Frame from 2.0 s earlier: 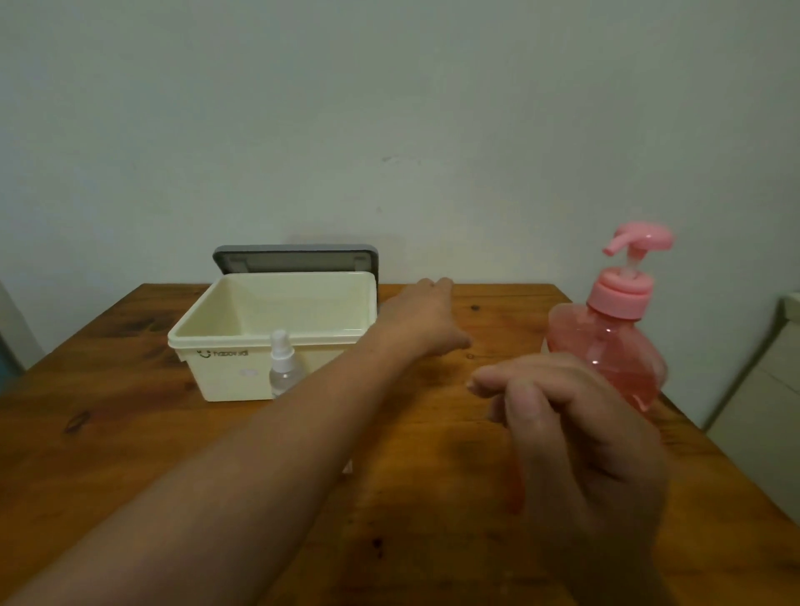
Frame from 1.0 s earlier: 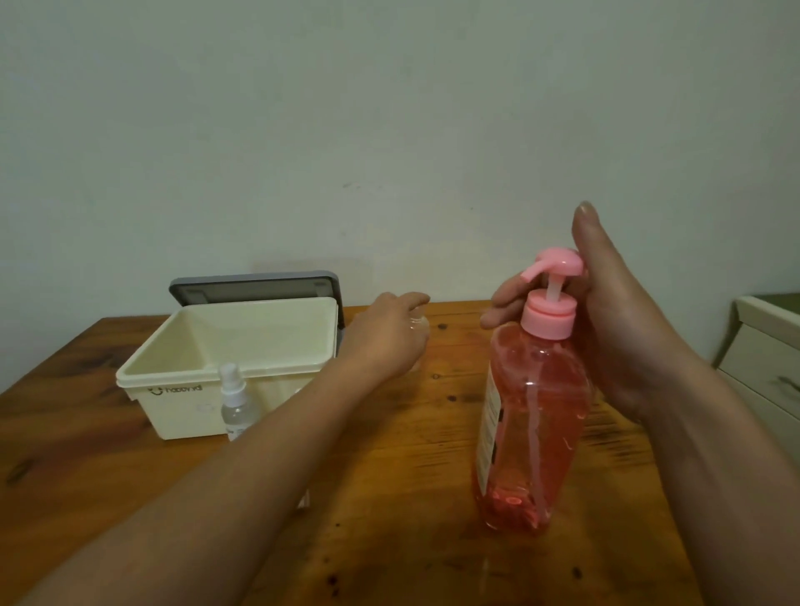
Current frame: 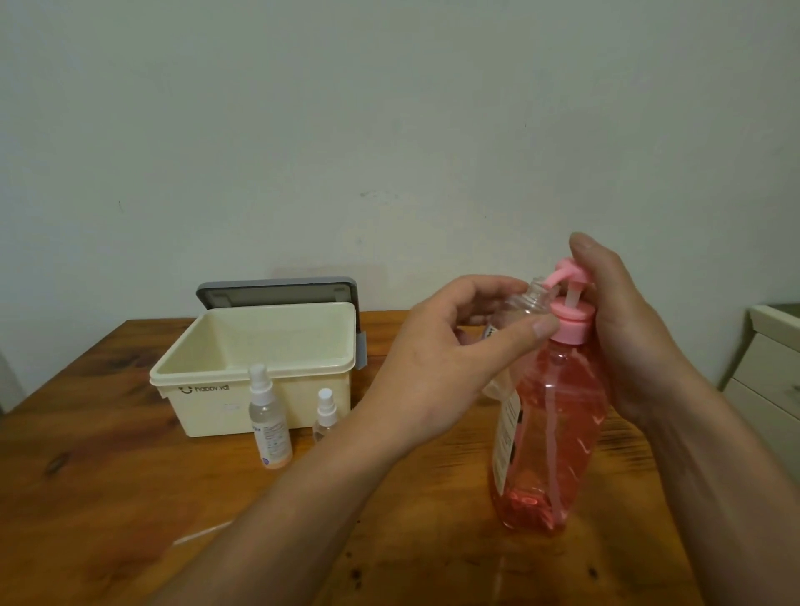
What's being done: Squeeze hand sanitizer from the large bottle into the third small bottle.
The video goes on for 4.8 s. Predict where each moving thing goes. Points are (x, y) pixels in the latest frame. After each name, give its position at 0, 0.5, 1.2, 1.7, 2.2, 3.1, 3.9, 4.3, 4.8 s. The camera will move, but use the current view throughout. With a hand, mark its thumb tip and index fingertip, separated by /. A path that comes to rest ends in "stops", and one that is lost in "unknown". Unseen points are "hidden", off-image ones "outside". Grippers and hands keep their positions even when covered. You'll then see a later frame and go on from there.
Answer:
small clear plastic bottle: (512, 335) (502, 303) (491, 301) stops
left hand: (545, 326)/(526, 288) (531, 294)/(527, 268) (531, 323)/(488, 268) (515, 326)/(493, 263) (513, 323)/(491, 269) (494, 312)/(475, 271) (497, 320)/(478, 276) stops
right hand: (563, 244)/(525, 297) (586, 218)/(521, 309) (562, 243)/(528, 324) (559, 253)/(532, 323) (554, 262)/(529, 323) (554, 259)/(529, 323) (552, 266)/(531, 323) (552, 265)/(531, 323) (553, 251)/(529, 324)

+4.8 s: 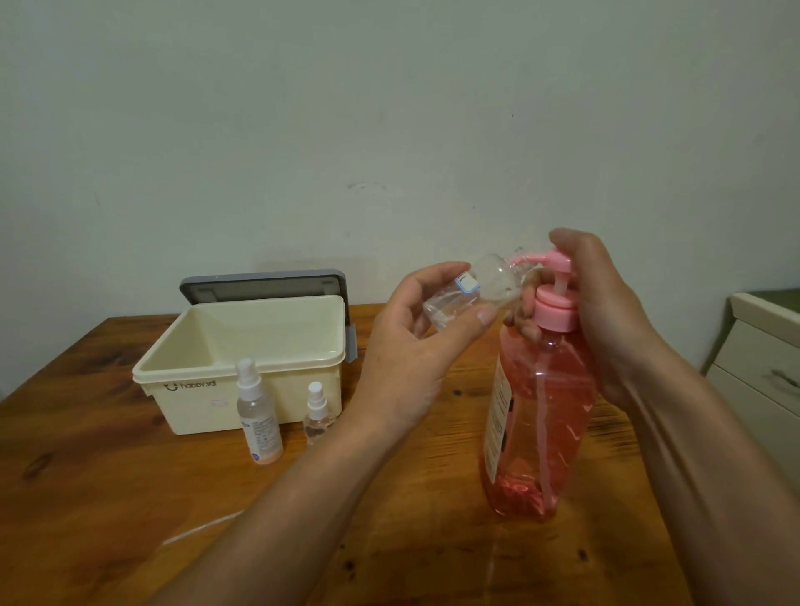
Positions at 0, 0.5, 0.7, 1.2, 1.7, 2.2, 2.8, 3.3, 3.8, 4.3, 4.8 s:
right hand: (542, 239)/(519, 313) (546, 234)/(519, 314) (541, 255)/(521, 312) (541, 251)/(521, 312) (543, 237)/(520, 314) (545, 240)/(520, 312) (543, 256)/(521, 314) (540, 251)/(520, 313) (544, 237)/(521, 313) stops

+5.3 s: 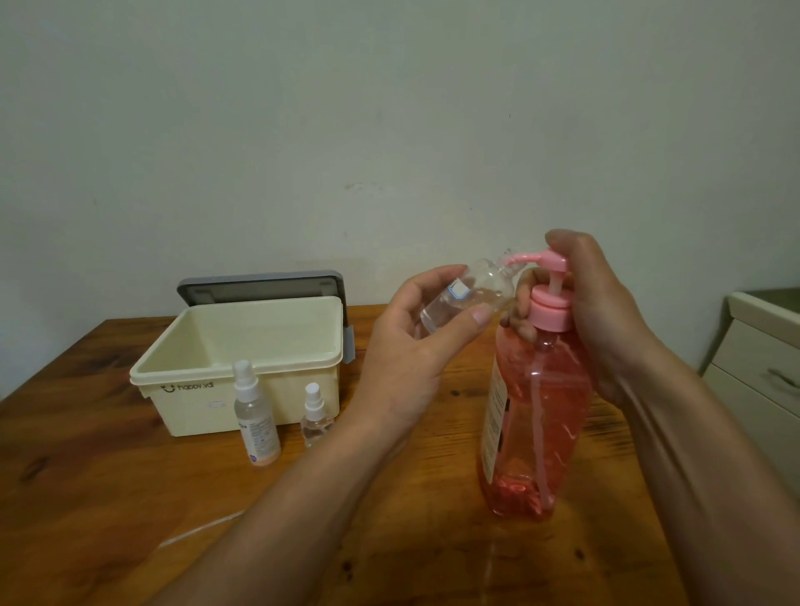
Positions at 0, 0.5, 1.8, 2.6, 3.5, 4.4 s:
left hand: (485, 310)/(465, 269) (484, 313)/(467, 272) (487, 314)/(469, 273) (493, 319)/(472, 278) (491, 323)/(472, 282) (491, 327)/(470, 282)
right hand: (541, 238)/(519, 312) (541, 244)/(517, 312) (542, 237)/(517, 314) (539, 255)/(517, 314) stops

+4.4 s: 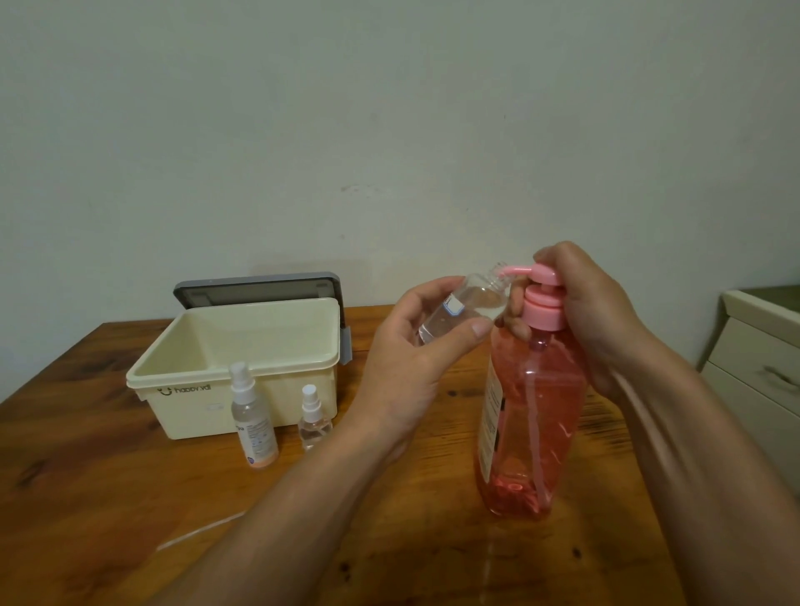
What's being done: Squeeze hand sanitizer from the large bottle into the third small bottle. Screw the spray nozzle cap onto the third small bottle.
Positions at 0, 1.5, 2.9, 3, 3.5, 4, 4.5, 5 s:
small clear plastic bottle: (465, 309) (466, 306) (471, 304) (473, 303) (479, 313) (451, 337) (406, 367) (376, 371)
left hand: (485, 327)/(465, 282) (487, 323)/(466, 279) (494, 320)/(469, 273) (498, 321)/(470, 272) (496, 324)/(467, 276) (470, 343)/(439, 291) (427, 377)/(398, 322) (399, 380)/(365, 327)
right hand: (530, 256)/(511, 314) (534, 238)/(507, 309) (538, 228)/(508, 309) (538, 225)/(514, 314) (571, 202)/(497, 304) (566, 205)/(486, 275) (558, 186)/(518, 194) (425, 231)/(430, 177)

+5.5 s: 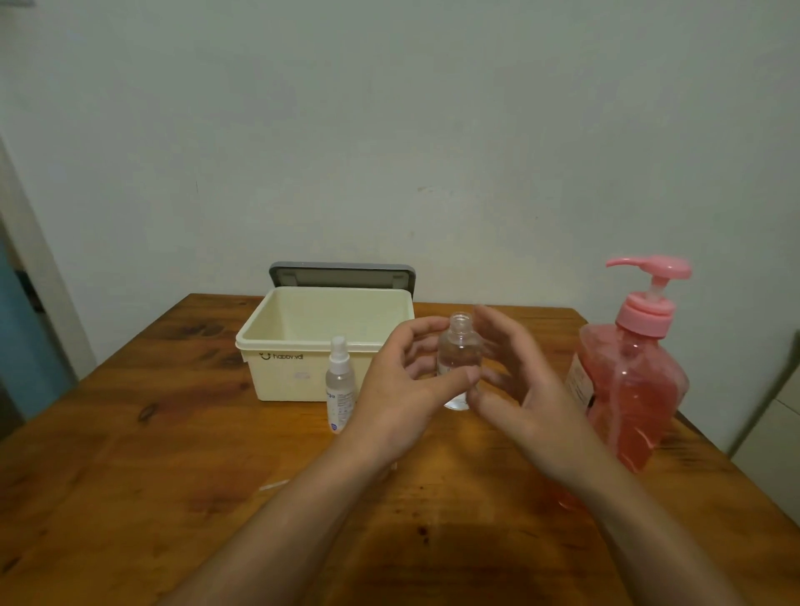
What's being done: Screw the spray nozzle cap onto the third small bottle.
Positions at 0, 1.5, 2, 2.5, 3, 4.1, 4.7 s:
small clear plastic bottle: (459, 362) (448, 404) (445, 404) (440, 412) (440, 414) stops
white spray nozzle cap with tube: (281, 484) (376, 480) (405, 389) (420, 283) (443, 296) (446, 370) (443, 379)
left hand: (477, 372)/(454, 323) (408, 457)/(417, 432) (432, 368)/(438, 348) (421, 236)/(424, 219) (446, 252)/(446, 237) (450, 360)/(447, 330) (436, 361)/(446, 345)
right hand: (460, 383)/(471, 309) (428, 423)/(441, 379) (426, 424)/(435, 381) (421, 433)/(430, 392) (422, 435)/(431, 393) (420, 437)/(425, 397) (428, 433)/(427, 390)

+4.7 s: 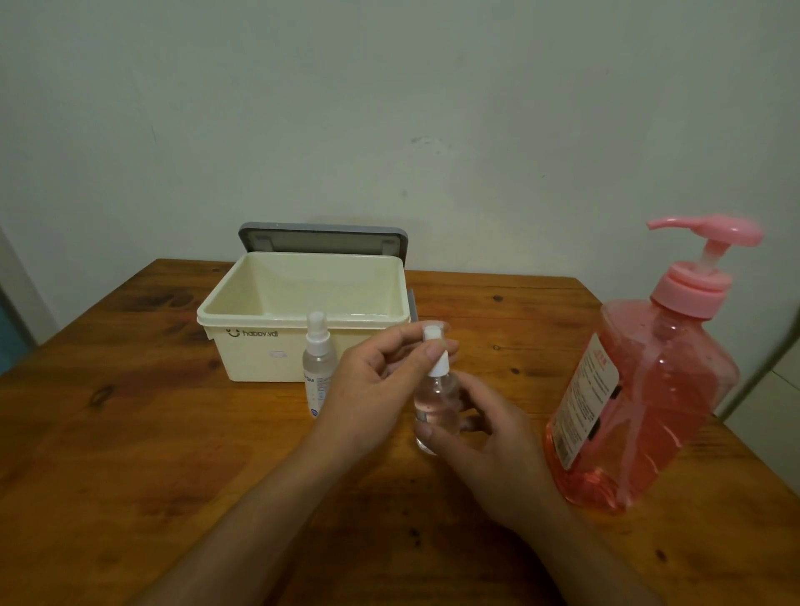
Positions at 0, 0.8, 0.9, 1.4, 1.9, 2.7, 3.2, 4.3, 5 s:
left hand: (433, 344)/(445, 323) (436, 360)/(442, 325) (435, 361)/(441, 330) (438, 366)/(444, 336) (446, 371)/(447, 340) (464, 377)/(453, 347) (466, 384)/(447, 347) (461, 380)/(454, 339) (430, 363)/(425, 305)

